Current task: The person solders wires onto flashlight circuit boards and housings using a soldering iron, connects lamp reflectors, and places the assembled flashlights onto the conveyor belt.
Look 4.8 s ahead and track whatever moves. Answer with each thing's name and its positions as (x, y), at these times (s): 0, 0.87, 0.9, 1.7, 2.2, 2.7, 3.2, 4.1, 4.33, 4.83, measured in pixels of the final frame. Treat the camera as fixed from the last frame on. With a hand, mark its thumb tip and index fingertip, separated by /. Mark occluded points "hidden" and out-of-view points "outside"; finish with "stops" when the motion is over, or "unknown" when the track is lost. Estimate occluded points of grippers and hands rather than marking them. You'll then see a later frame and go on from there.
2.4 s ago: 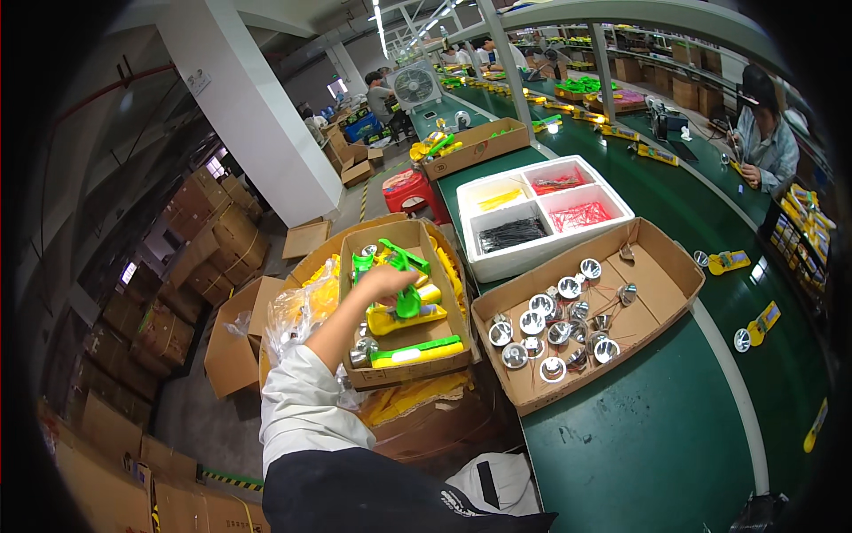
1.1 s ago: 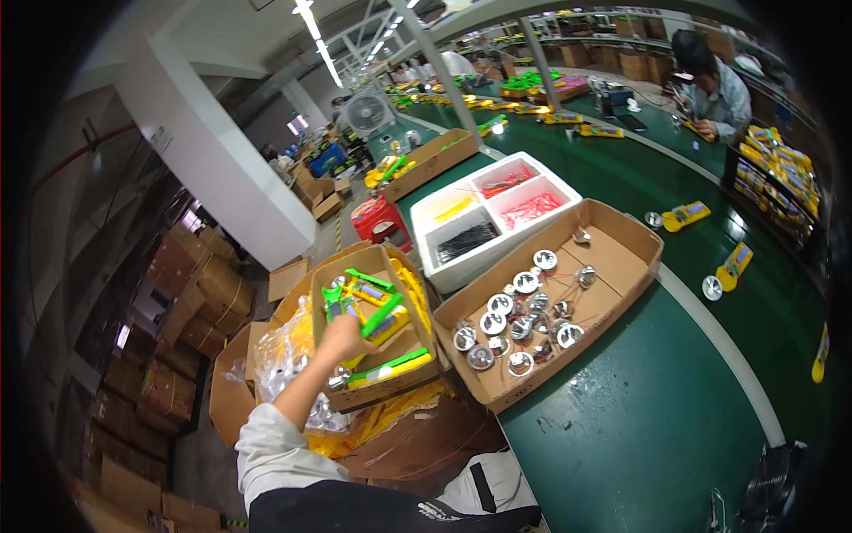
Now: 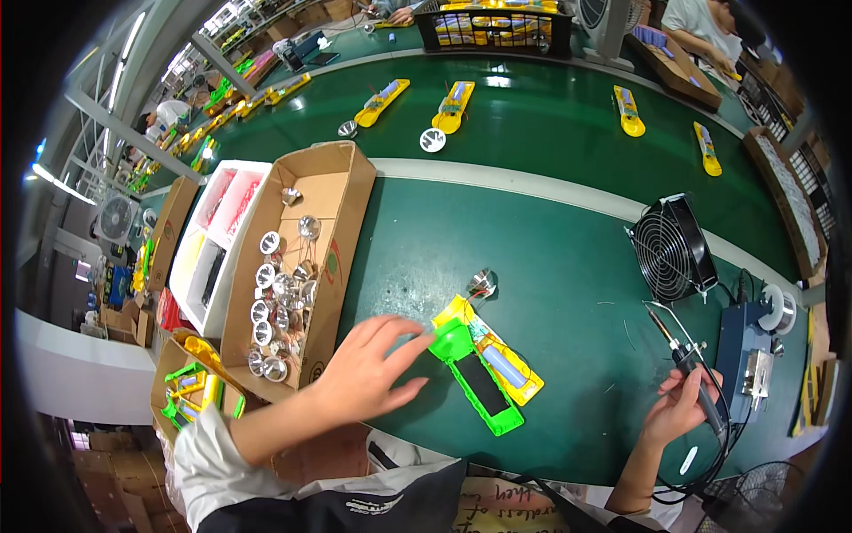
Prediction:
soldering iron: (692, 373) (682, 365) (683, 365) (682, 363) (683, 348) (677, 352) (671, 360) (675, 369) (668, 365) (659, 380)
green flashlight cover with solar panel: (478, 380) (462, 397) (460, 395) (484, 403) stops
yellow flashlight housing with circuit board: (493, 350) (493, 350) (493, 350) (502, 356) (467, 347) stops
silver lamp reflector: (482, 284) (482, 284) (482, 284) (479, 292) (413, 334) stops
thin black wire: hidden hidden hidden hidden hidden hidden hidden hidden (384, 390) (443, 384)
left hand: (413, 379)/(432, 338) (433, 388)/(448, 374) (430, 387)/(445, 373) (476, 363)/(489, 324) (453, 376)/(420, 353) (216, 285)/(213, 281) (215, 282)/(213, 281) (228, 317)/(227, 312) (365, 397)/(362, 394) (428, 398)/(421, 392)
right hand: (699, 370)/(699, 366) (693, 362)/(691, 357) (693, 362)/(691, 357) (690, 356)/(688, 353) (692, 349)/(691, 344) (683, 347)/(682, 343) (680, 356)/(680, 353) (680, 365)/(682, 360) (668, 357)/(673, 357) (671, 378)/(669, 376)

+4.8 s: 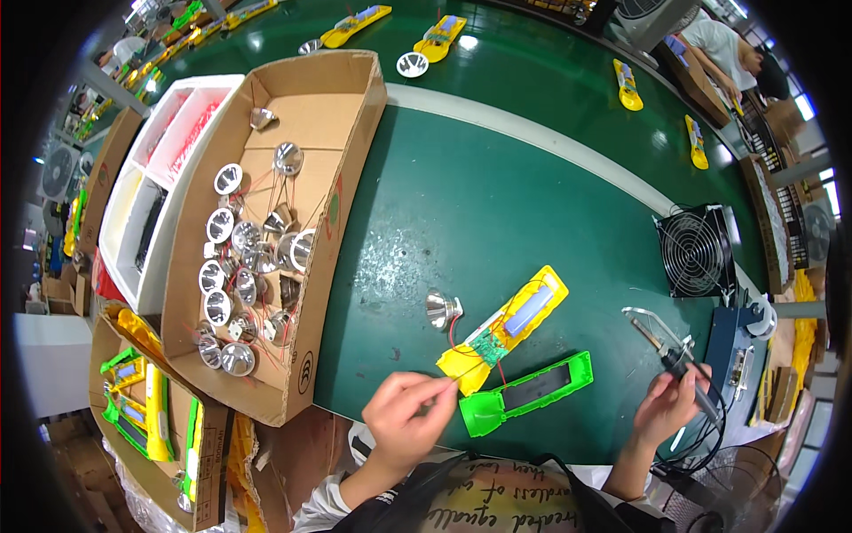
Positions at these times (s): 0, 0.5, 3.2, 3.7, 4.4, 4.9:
soldering iron: (680, 369) (599, 401) (594, 401) (597, 401) (632, 402) (672, 363)
thin black wire: (469, 369) (484, 374) (487, 379) (485, 377) (470, 373) (451, 384)
left hand: (447, 386)/(443, 380) (471, 390)/(469, 385) (470, 396)/(466, 391) (469, 393)/(465, 389) (457, 386)/(454, 380) (436, 403)/(434, 397)
right hand: (694, 369)/(688, 366) (621, 398)/(619, 397) (608, 399)/(613, 394) (613, 403)/(621, 398) (648, 400)/(645, 396) (680, 362)/(680, 359)

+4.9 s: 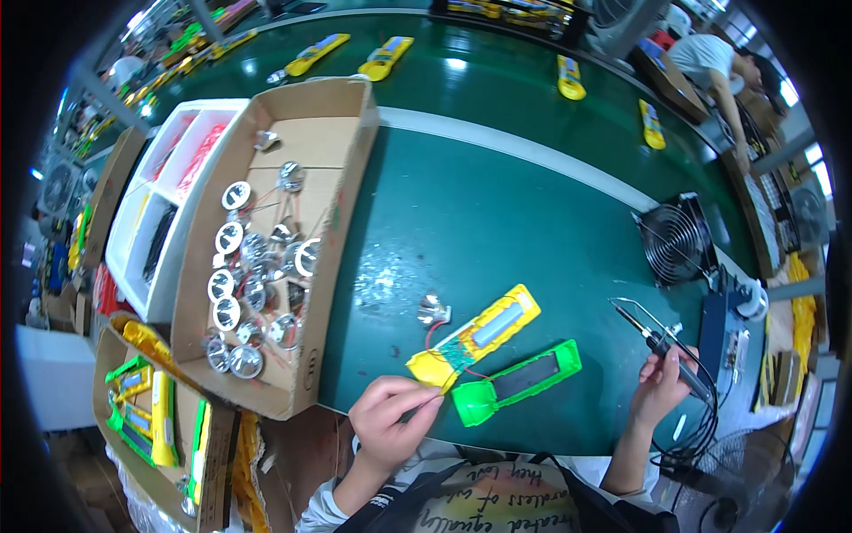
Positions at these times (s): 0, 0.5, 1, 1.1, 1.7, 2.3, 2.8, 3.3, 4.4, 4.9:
soldering iron: (666, 352) (622, 346) (587, 363) (582, 364) (645, 405) (595, 426) (590, 426) stops
thin black wire: (450, 377) (513, 367) (508, 377) (507, 379) (502, 390) (508, 389) stops
left hand: (436, 397)/(434, 390) (496, 378)/(499, 371) (500, 389)/(507, 384) (494, 394)/(502, 389) (485, 402)/(489, 395) stops
right hand: (673, 349)/(673, 347) (634, 345)/(630, 344) (591, 363)/(591, 361) (586, 367)/(588, 364) (655, 402)/(656, 404) (598, 424)/(605, 422) (596, 425)/(602, 424) (589, 432)/(600, 428) stops

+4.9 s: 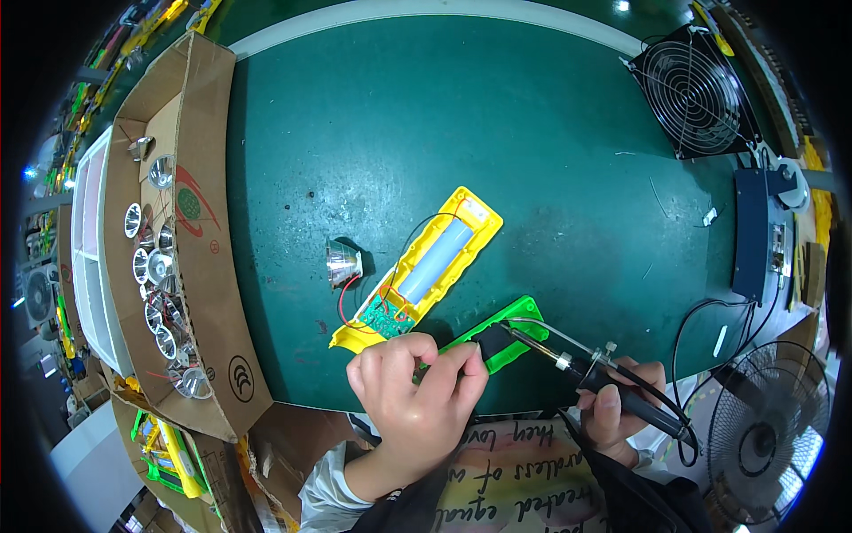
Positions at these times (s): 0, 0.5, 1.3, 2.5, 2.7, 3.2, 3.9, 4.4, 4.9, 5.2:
soldering iron: (603, 381) (602, 380) (651, 362) (658, 356) (667, 349) (671, 343) (670, 323) (671, 320) (672, 314) (671, 312)
green flashlight cover with solar panel: (487, 344) (487, 344) (487, 344) (466, 359) (456, 359) (454, 359) (449, 350) (440, 335) (392, 286) (377, 272)
left hand: (465, 355)/(464, 353) (463, 357)/(464, 353) (467, 353)/(464, 347) (457, 390)/(440, 383) (419, 411)/(400, 401) (404, 398)/(391, 391) (393, 375)/(401, 377) (374, 343)/(371, 337) (361, 333)/(329, 289) (345, 320)/(326, 270)
right hand: (602, 390)/(620, 372) (599, 391)/(618, 374) (667, 370)/(668, 354) (671, 359)/(669, 345) (684, 349)/(679, 341) (685, 341)/(680, 337) (687, 327)/(683, 316) (691, 323)/(684, 318) (691, 316)/(684, 313) (687, 314)/(684, 307)

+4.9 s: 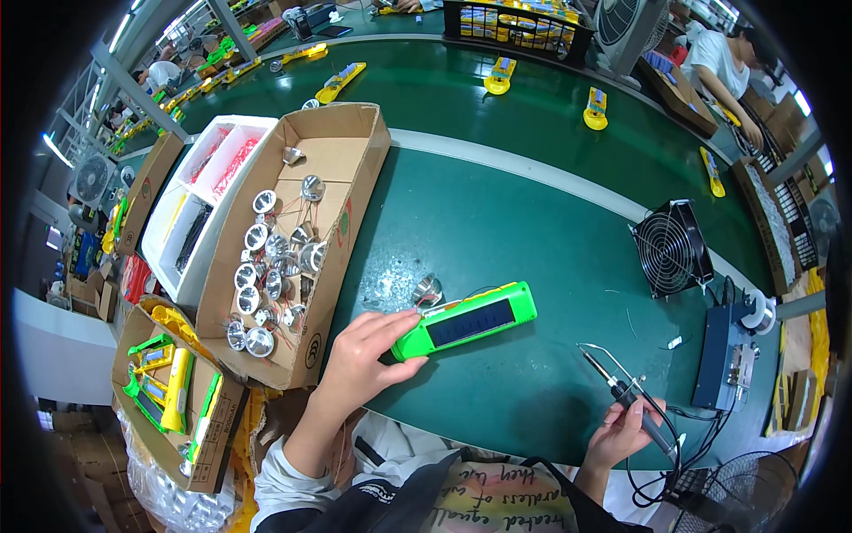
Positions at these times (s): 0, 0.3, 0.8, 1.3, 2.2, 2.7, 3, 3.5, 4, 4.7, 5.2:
soldering iron: (628, 401) (629, 402) (641, 400) (652, 388) (652, 373) (657, 383) (659, 386) (656, 385) (658, 385) (660, 384) (669, 374)
green flashlight cover with solar panel: (463, 321) (459, 310) (461, 307) (417, 69) (389, 92) (389, 77) stops
yellow flashlight housing with circuit board: (469, 298) (469, 322) (470, 322) (431, 79) (407, 87) (396, 84) stops
silver lamp reflector: (426, 292) (426, 292) (426, 292) (397, 182) (373, 88) (361, 87) stops
yellow flashlight housing with circuit board: (501, 75) (501, 75) (501, 75) (501, 75) (501, 75) (473, 82) (458, 180) (486, 316) stops
silver lamp reflector: hidden hidden hidden hidden hidden hidden hidden hidden (287, 262) (400, 359) (417, 364)
left hand: (417, 357)/(416, 318) (413, 343)/(419, 306) (447, 349)/(443, 294) (415, 99)/(390, 81) (447, 85)/(421, 72) (473, 107)/(454, 97) (453, 229)/(427, 225) (464, 360)/(432, 348) (283, 260)/(279, 250) (422, 353)/(407, 334) (438, 351)/(434, 351)
right hand: (643, 401)/(638, 402) (640, 402)/(640, 400) (654, 398)/(650, 396) (660, 387)/(652, 388) (665, 378)/(657, 383) (668, 387)/(661, 392) (668, 387)/(662, 394) (666, 388)/(662, 382) (667, 389)/(662, 389) (671, 383)/(667, 382) (671, 367)/(672, 368)

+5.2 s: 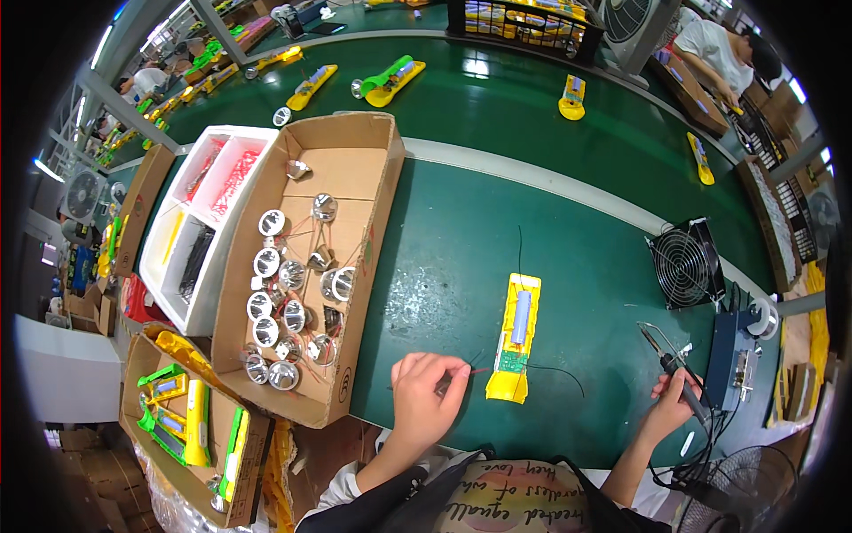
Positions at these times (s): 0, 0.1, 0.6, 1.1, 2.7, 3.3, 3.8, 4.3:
soldering iron: (679, 377) (677, 380) (596, 395) (589, 396) (585, 407) (658, 385) (667, 382) (637, 406)
silver lamp reflector: (443, 384) (447, 396) (484, 403) (487, 405) hidden (482, 405) (466, 405) hidden
left hand: (464, 370)/(460, 370) (468, 384)/(464, 386) (496, 388)/(490, 391) (497, 391)/(491, 395) unknown
right hand: (681, 371)/(681, 371) (685, 378)/(683, 378) (609, 387)/(612, 390) (598, 387)/(608, 394) (593, 405)/(603, 400) (669, 384)/(667, 386) (676, 377)/(676, 379) (653, 399)/(653, 399)

